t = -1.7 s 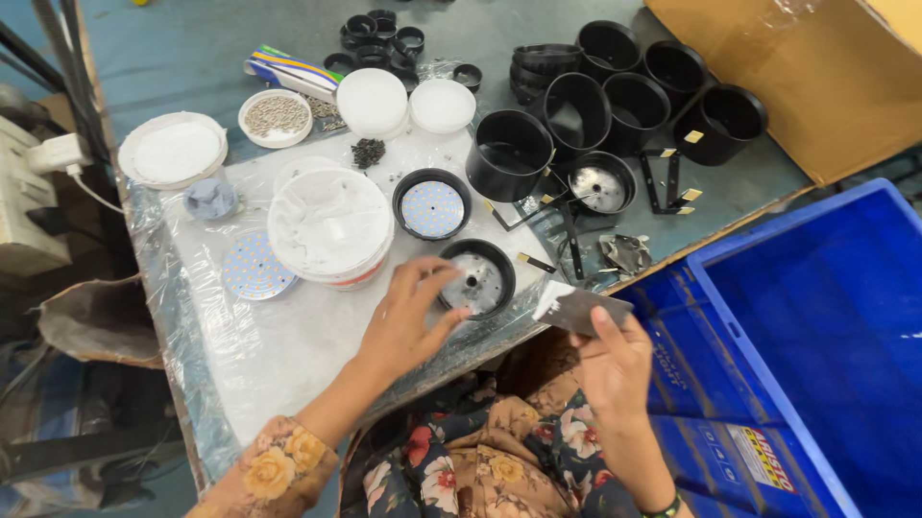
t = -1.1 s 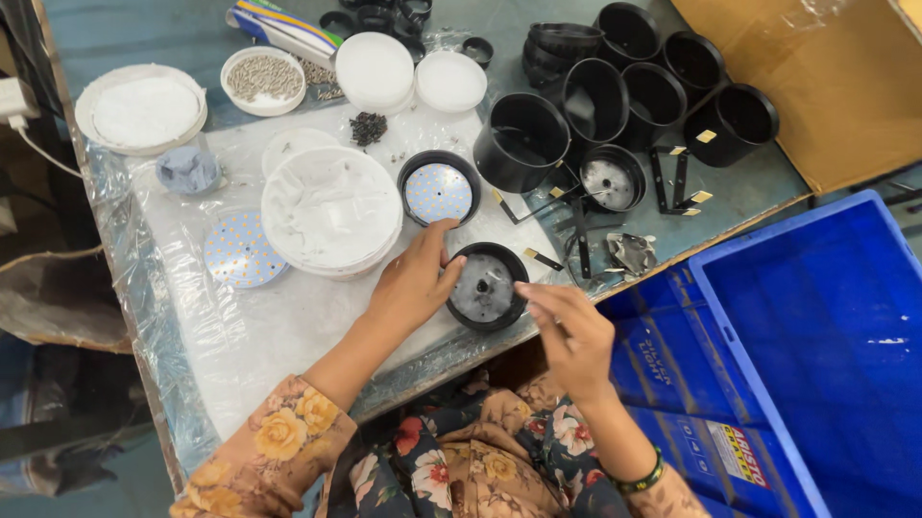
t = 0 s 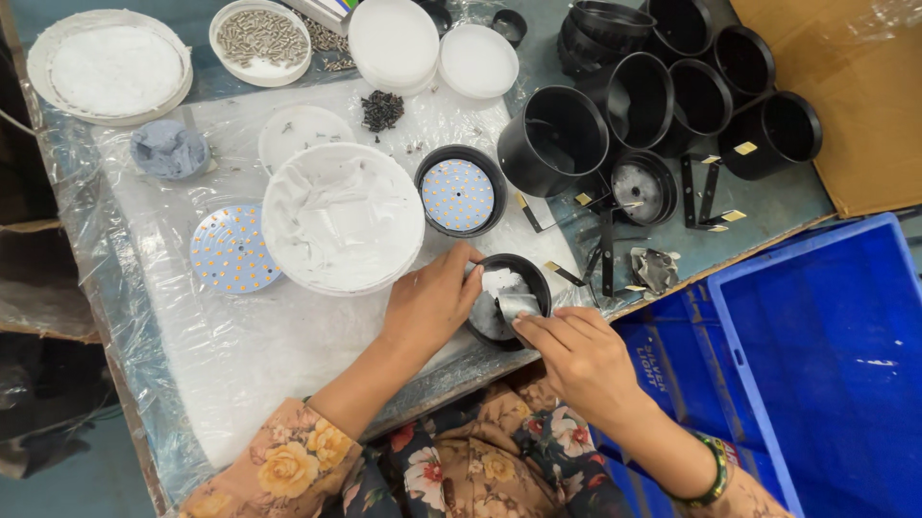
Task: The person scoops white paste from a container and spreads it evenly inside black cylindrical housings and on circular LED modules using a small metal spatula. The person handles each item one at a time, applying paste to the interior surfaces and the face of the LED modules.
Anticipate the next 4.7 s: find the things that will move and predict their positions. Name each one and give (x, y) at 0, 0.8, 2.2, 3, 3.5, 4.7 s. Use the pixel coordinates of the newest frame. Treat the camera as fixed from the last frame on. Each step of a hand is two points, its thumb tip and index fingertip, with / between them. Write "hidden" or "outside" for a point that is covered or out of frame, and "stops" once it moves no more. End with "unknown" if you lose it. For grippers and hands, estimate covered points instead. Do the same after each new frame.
small metal spatula: (521, 308) (335, 227) (411, 226) (420, 231) (407, 259) (547, 292)
left hand: (480, 271)/(472, 261) (488, 276)/(480, 259) (489, 278)/(487, 253) (490, 275)/(485, 252) (480, 273)/(482, 251) (489, 276)/(494, 264)
right hand: (549, 345)/(522, 319) (390, 242)/(332, 226) (419, 224)/(407, 211) (424, 226)/(412, 213) (403, 263)/(391, 236) (534, 291)/(535, 271)

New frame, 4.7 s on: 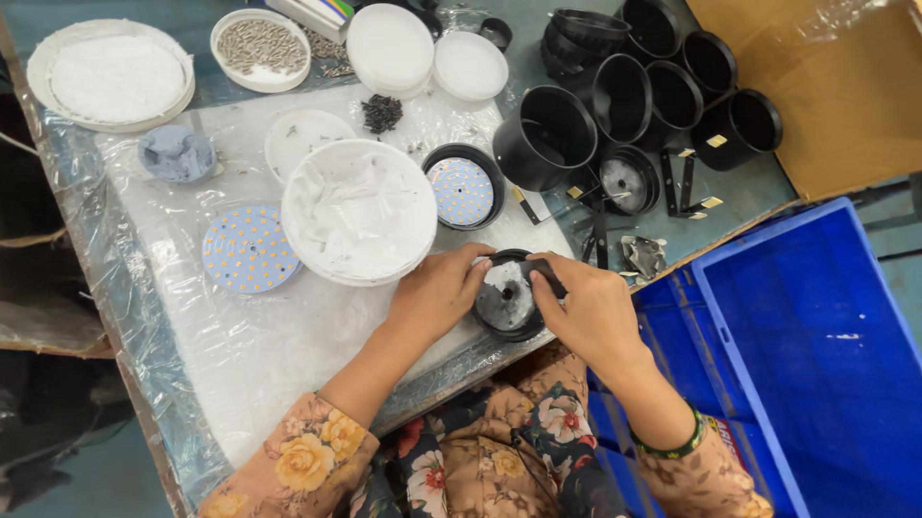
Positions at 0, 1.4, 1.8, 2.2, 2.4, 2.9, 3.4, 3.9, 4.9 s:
small metal spatula: (545, 275) (499, 306) (512, 299) (509, 276) (500, 276) (511, 286) (500, 278) (502, 273) (496, 298)
right hand: (532, 274)/(532, 256) (521, 325)/(490, 311) (547, 323)/(516, 313) (535, 297)/(517, 277) (532, 294)/(507, 283) (541, 312)/(513, 299) (534, 297)/(506, 285) (539, 291)/(510, 277) (518, 321)/(489, 301)

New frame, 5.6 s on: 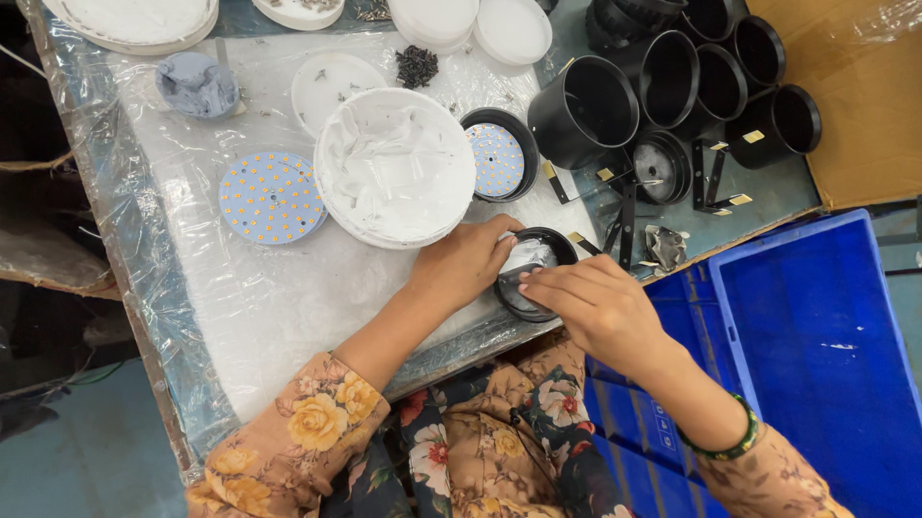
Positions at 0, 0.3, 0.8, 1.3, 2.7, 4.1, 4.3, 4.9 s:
small metal spatula: (529, 278) (541, 281) (595, 292) (597, 243) (569, 251) (545, 261) (539, 242) (559, 264)
shallow black round housing: (534, 273) (536, 273) (540, 269) (554, 259) (547, 258) stops
left hand: (512, 242)/(513, 229) (512, 243)/(506, 228) (513, 249)/(497, 261) (522, 255)/(500, 274) (516, 253)/(510, 232) stops
right hand: (556, 296)/(528, 285) (575, 302)/(546, 288) (611, 294)/(606, 278) (612, 241)/(606, 226) (583, 274)/(574, 247) (582, 283)/(550, 268) (569, 263)/(546, 247) (591, 287)/(567, 271)

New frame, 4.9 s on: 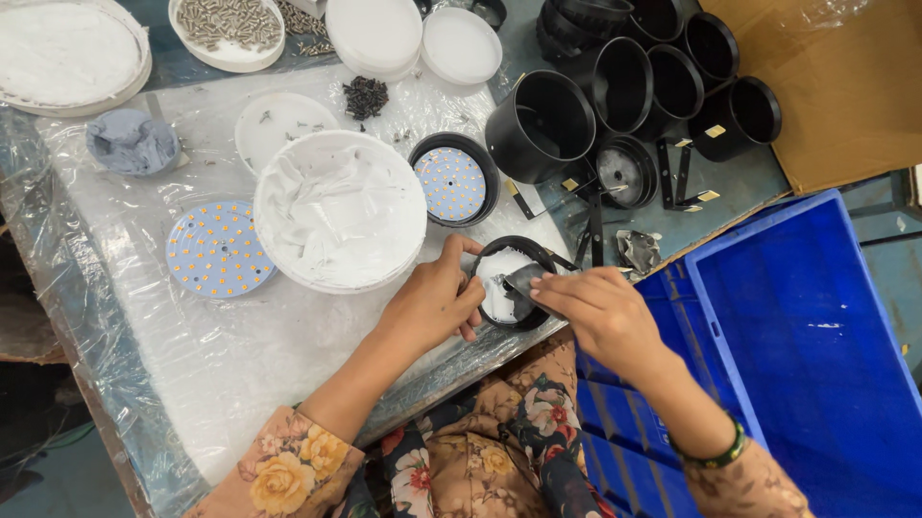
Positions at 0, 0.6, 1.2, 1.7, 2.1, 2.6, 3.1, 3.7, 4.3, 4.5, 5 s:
small metal spatula: (527, 283) (568, 279) (555, 273) (509, 279) (514, 299) (549, 280) (521, 262) (518, 278) (521, 270) (520, 282) (513, 273)
left hand: (482, 281)/(478, 257) (484, 276)/(469, 265) (489, 281)/(483, 267) (484, 280)/(491, 263) (487, 281)/(495, 265) (482, 278)/(468, 264) (493, 298)/(485, 250) stops
right hand: (562, 304)/(536, 290) (584, 282)/(579, 271) (570, 282)/(565, 268) (534, 301)/(515, 286) (542, 323)/(521, 306) (552, 288)/(548, 269) (545, 274)/(527, 253) (535, 308)/(517, 281) (540, 296)/(521, 275) (547, 303)/(524, 283) (546, 299)/(521, 285)

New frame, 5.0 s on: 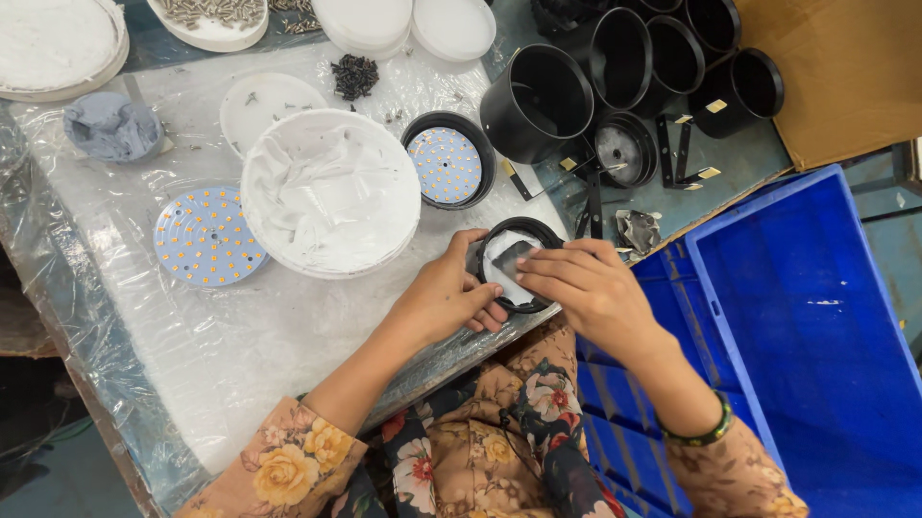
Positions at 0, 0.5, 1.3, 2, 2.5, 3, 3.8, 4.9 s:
small metal spatula: (514, 260) (526, 263) (521, 255) (565, 246) (588, 238) (591, 245) (587, 244) (643, 247)
circular LED module: (209, 235) (209, 235) (209, 235) (209, 235) (209, 235) (209, 235) (187, 234) (497, 312)
left hand: (496, 287)/(485, 237) (496, 287)/(485, 238) (494, 286)/(485, 238) (492, 285)/(483, 235) (502, 273)/(469, 210) (455, 354)/(447, 344) (240, 265)/(158, 189) (484, 258)/(541, 287)
right hand: (548, 287)/(522, 273) (565, 281)/(537, 272) (534, 272)/(521, 254) (582, 265)/(579, 253) (613, 249)/(610, 234) (614, 258)/(609, 238) (609, 254)/(608, 231) (652, 271)/(661, 247)

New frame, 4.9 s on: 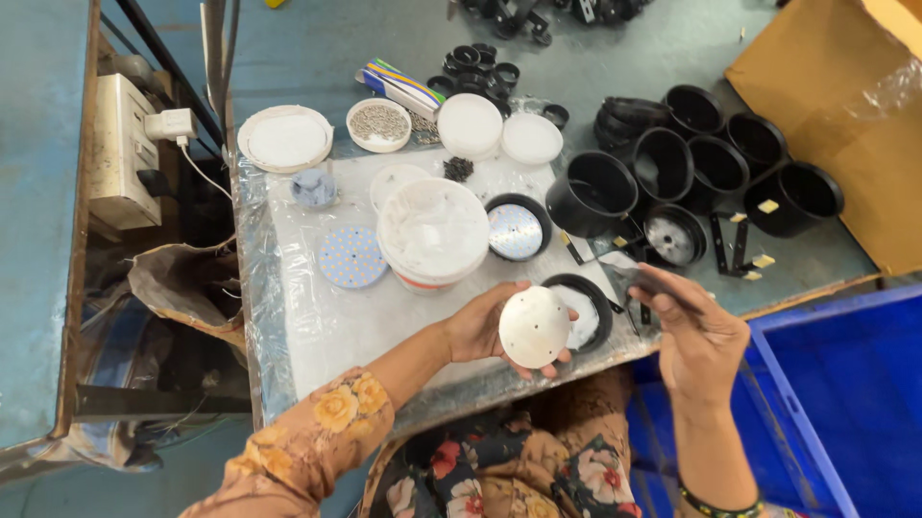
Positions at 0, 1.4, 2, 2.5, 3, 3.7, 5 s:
small metal spatula: (644, 278) (470, 197) (590, 207) (565, 320) (546, 322) (607, 365) (573, 345)
circular LED module: (533, 327) (535, 336) (524, 305) (522, 279) (528, 290) (534, 306) (540, 315)
left hand: (523, 279)/(573, 318) (538, 300)/(553, 328) (509, 266)/(555, 277) (500, 284)/(520, 241) (512, 305)/(520, 256) (513, 320)/(540, 268) (523, 337)/(543, 279)
right hand: (655, 300)/(656, 276) (499, 204)/(475, 191) (618, 224)/(610, 200) (569, 337)/(570, 318) (551, 356)/(547, 332) (614, 378)/(617, 360) (594, 368)/(584, 342)

